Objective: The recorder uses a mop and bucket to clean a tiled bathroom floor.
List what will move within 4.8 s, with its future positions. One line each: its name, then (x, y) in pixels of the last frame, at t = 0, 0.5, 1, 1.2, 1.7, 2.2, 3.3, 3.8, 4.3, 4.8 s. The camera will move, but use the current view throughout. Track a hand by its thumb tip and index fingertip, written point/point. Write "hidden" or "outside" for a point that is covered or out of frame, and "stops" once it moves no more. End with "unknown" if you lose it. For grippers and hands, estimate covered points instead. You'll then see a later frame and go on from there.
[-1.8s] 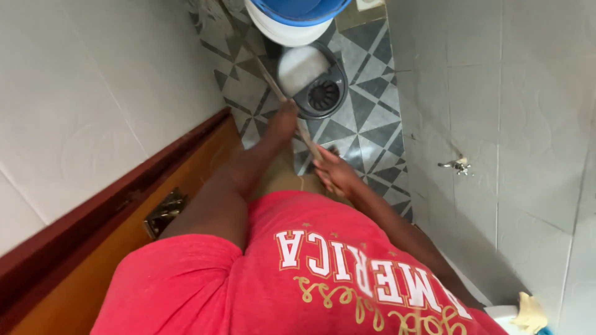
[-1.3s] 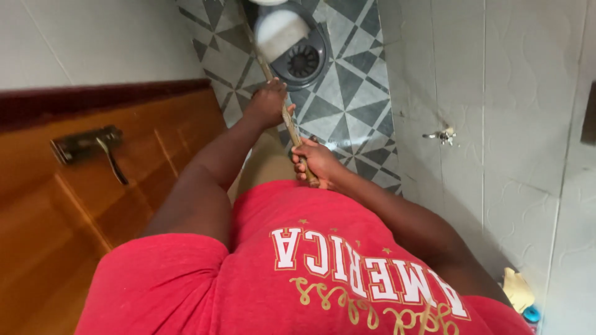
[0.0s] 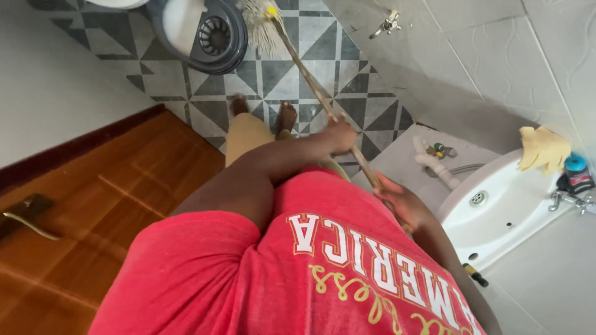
string mop with wooden handle: (312, 82) (282, 65) (299, 44) (295, 18) (356, 55) (309, 15) outside outside outside outside
left hand: (349, 148)/(348, 141) (314, 131)/(311, 129) (318, 125)/(317, 121) (308, 80)/(308, 81) (378, 134)/(377, 132) (353, 79)/(350, 80) outside outside outside outside
right hand: (375, 190)/(369, 173) (345, 164)/(337, 153) (333, 154)/(327, 160) (321, 119)/(324, 102) (420, 168)/(407, 165) (394, 100)/(389, 77) outside (283, 3)/outside outside (288, 14)/(293, 0)

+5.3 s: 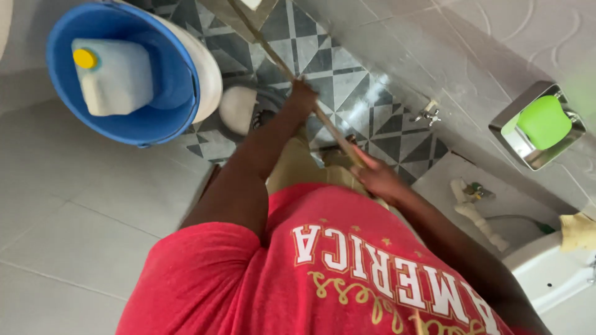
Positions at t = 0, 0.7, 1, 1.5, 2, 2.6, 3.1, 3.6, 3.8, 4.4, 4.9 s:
string mop with wooden handle: (284, 70) (286, 73) (313, 77) (337, 122) (259, 71) (308, 121) (318, 125) (309, 162) (308, 173) (263, 167) (228, 171)
left hand: (311, 109)/(310, 105) (306, 113)/(309, 107) (338, 123)/(339, 121) (374, 172)/(376, 166) (286, 101)/(284, 97) (348, 159)/(350, 151) (353, 137)/(354, 131) (331, 148)/(328, 147) (333, 153)/(323, 153) (270, 141)/(266, 139) (239, 157)/(241, 149)
right hand: (355, 174)/(354, 148) (352, 177)/(350, 154) (384, 193)/(383, 173) (432, 247)/(433, 215) (334, 159)/(331, 138) (405, 219)/(402, 192) (418, 196)/(422, 175) (399, 231)/(393, 222) (390, 254)/(392, 251) (281, 235)/(283, 233) (217, 246)/(222, 240)

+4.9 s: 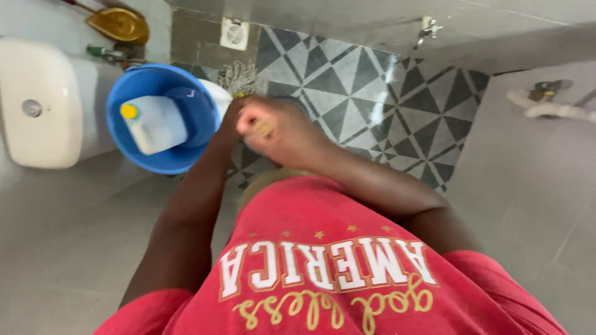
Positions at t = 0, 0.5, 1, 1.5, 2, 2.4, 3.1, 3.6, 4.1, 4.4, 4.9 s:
string mop with wooden handle: (248, 110) (263, 113) (271, 114) (278, 108) (309, 126) (364, 146) (341, 170) (383, 161) (294, 165) (326, 163) (322, 166)
left hand: (263, 121)/(263, 115) (253, 108)/(261, 113) (260, 125)/(264, 105) (289, 120)/(285, 109) (339, 143)/(329, 140) (399, 163)/(393, 161) (372, 167)/(367, 167) (416, 158)/(412, 159) (319, 162)/(315, 159) (364, 162)/(364, 162) (366, 162)/(361, 159)
right hand: (246, 136)/(247, 126) (251, 152)/(252, 140) (260, 155)/(264, 144) (290, 129)/(294, 121) (384, 163)/(385, 171) (496, 182)/(494, 197) (459, 189)/(461, 198) (529, 182)/(529, 191) (376, 196)/(381, 196) (438, 199)/(433, 203) (452, 193)/(433, 195)

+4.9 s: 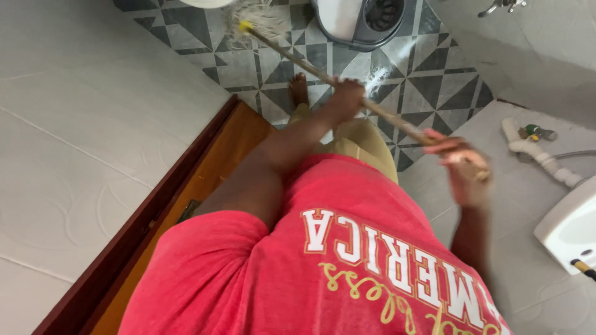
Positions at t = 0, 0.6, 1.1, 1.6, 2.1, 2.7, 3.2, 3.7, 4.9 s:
string mop with wooden handle: (326, 79) (261, 54) (359, 75) (313, 20) (336, 59) (304, 76) (276, 62) (376, 88) (357, 72)
left hand: (365, 106)/(360, 101) (287, 74)/(284, 70) (377, 105)/(379, 98) (305, 51)/(314, 39) (349, 97)/(345, 95) (317, 103)/(317, 93) (292, 83)/(289, 74) (401, 117)/(397, 114) (374, 103)/(374, 98)
right hand: (467, 170)/(443, 164) (335, 149)/(338, 144) (441, 194)/(435, 190) (364, 124)/(362, 117) (418, 180)/(414, 167) (392, 165)/(386, 153) (359, 145)/(354, 134) (502, 191)/(496, 177) (431, 196)/(432, 195)

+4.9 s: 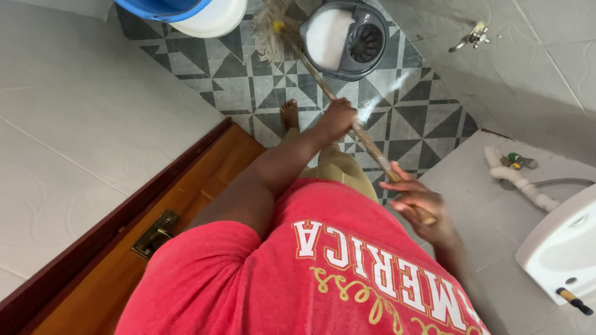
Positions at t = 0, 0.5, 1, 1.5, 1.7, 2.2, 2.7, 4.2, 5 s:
string mop with wooden handle: (330, 95) (303, 89) (272, 124) (272, 133) (309, 128) (372, 127) (324, 143) (329, 95) (337, 72)
left hand: (352, 126)/(352, 121) (328, 108)/(323, 109) (314, 134)/(310, 132) (302, 129)/(296, 134) (336, 130)/(330, 133) (388, 137)/(380, 137) (332, 143)/(329, 141) (349, 126)/(353, 124) (332, 85)/(335, 74)
right hand: (391, 208)/(392, 207) (326, 197)/(334, 190) (343, 180)/(351, 189) (348, 173)/(352, 181) (398, 188)/(398, 196) (459, 214)/(456, 222) (420, 189)/(416, 197) (392, 198)/(387, 198) (391, 182)/(395, 182)

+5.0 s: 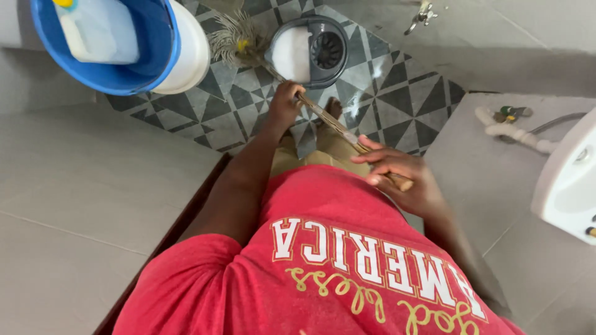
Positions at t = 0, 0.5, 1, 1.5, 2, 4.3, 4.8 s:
string mop with wooden handle: (298, 93) (412, 95) (470, 69) (370, 57) outside outside (374, 8)
left hand: (303, 101)/(302, 91) (433, 113)/(444, 91) (458, 80)/(464, 64) (360, 67)/(357, 57) outside unknown

